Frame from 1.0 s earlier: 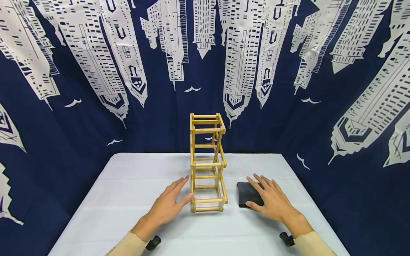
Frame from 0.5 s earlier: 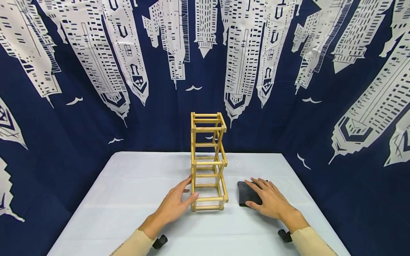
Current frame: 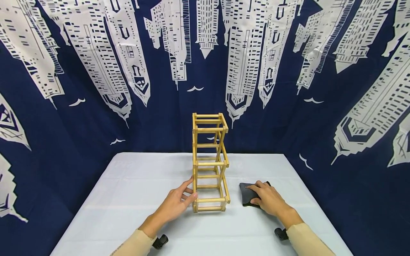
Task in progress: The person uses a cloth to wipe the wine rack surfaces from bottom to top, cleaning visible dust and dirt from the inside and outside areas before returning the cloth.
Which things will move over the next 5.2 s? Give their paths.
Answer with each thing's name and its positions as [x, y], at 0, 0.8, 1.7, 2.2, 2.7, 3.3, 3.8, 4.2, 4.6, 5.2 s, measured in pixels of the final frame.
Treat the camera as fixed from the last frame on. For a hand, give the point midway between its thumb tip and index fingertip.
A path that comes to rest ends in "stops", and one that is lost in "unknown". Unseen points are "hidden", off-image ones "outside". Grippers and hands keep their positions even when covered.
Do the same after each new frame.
dark gray and yellow cloth: [250, 194] [251, 194] [237, 197] [220, 207] [209, 215] [201, 210] [201, 214] [212, 212] [203, 213] [202, 221]
right hand: [252, 194] [256, 193] [242, 195] [226, 210] [216, 217] [210, 212] [209, 217] [221, 216] [213, 216] [209, 220]

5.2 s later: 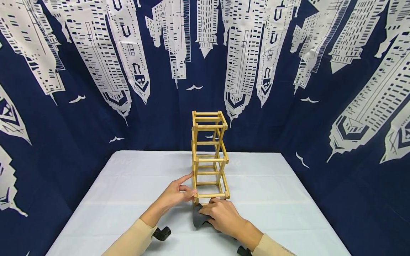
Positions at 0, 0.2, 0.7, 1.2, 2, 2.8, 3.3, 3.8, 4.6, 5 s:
dark gray and yellow cloth: [201, 217] [198, 215] [199, 209] [197, 212] [222, 214] [229, 206] [222, 209] [233, 208] [229, 184] [227, 181]
right hand: [207, 216] [205, 215] [206, 210] [205, 212] [229, 214] [234, 206] [229, 209] [238, 206] [234, 181] [231, 177]

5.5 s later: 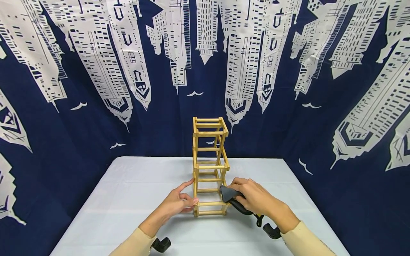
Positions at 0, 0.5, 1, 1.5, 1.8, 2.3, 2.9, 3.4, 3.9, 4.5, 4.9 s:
dark gray and yellow cloth: [232, 196] [216, 194] [196, 193] [199, 196] [200, 199] [205, 187] [199, 188] [200, 183] [219, 186] [227, 180] [225, 185]
right hand: [235, 193] [221, 192] [204, 193] [206, 195] [208, 198] [211, 187] [205, 188] [205, 183] [224, 187] [231, 181] [231, 186]

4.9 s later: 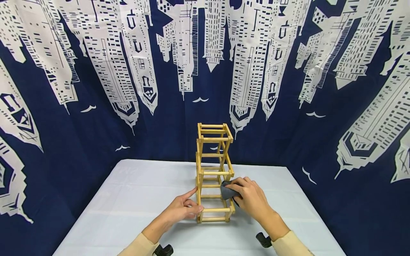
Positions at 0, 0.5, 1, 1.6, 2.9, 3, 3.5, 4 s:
dark gray and yellow cloth: [229, 191] [233, 192] [232, 187] [236, 185] [220, 173] [221, 173] [234, 172] [230, 161]
right hand: [234, 191] [232, 193] [236, 186] [238, 182] [224, 175] [227, 174] [234, 168] [231, 156]

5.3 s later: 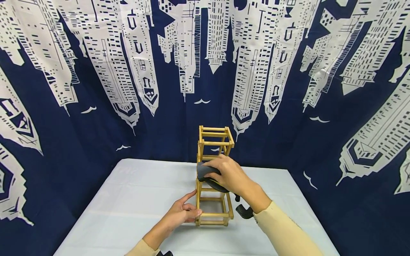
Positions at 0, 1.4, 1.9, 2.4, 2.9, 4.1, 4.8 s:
dark gray and yellow cloth: [208, 174] [211, 176] [222, 174] [228, 154] [209, 144] [230, 137] [229, 134]
left hand: [204, 200] [204, 200] [204, 201] [199, 178] [205, 170] stops
right hand: [209, 171] [212, 174] [223, 172] [228, 149] [211, 143] [230, 133] [229, 131]

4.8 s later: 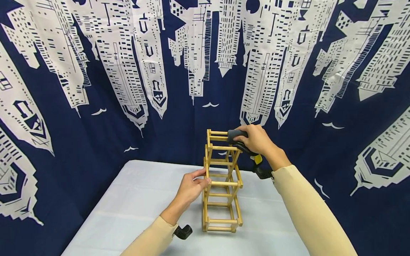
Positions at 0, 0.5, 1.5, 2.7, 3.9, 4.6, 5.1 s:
dark gray and yellow cloth: [238, 139] [232, 143] [208, 132] [212, 149] [248, 186] [264, 200] [267, 211]
left hand: [214, 174] [213, 174] [213, 174] [213, 174] [214, 173] [217, 174] [244, 181]
right hand: [238, 136] [232, 139] [210, 130] [219, 152] [246, 176] [265, 190] [269, 199]

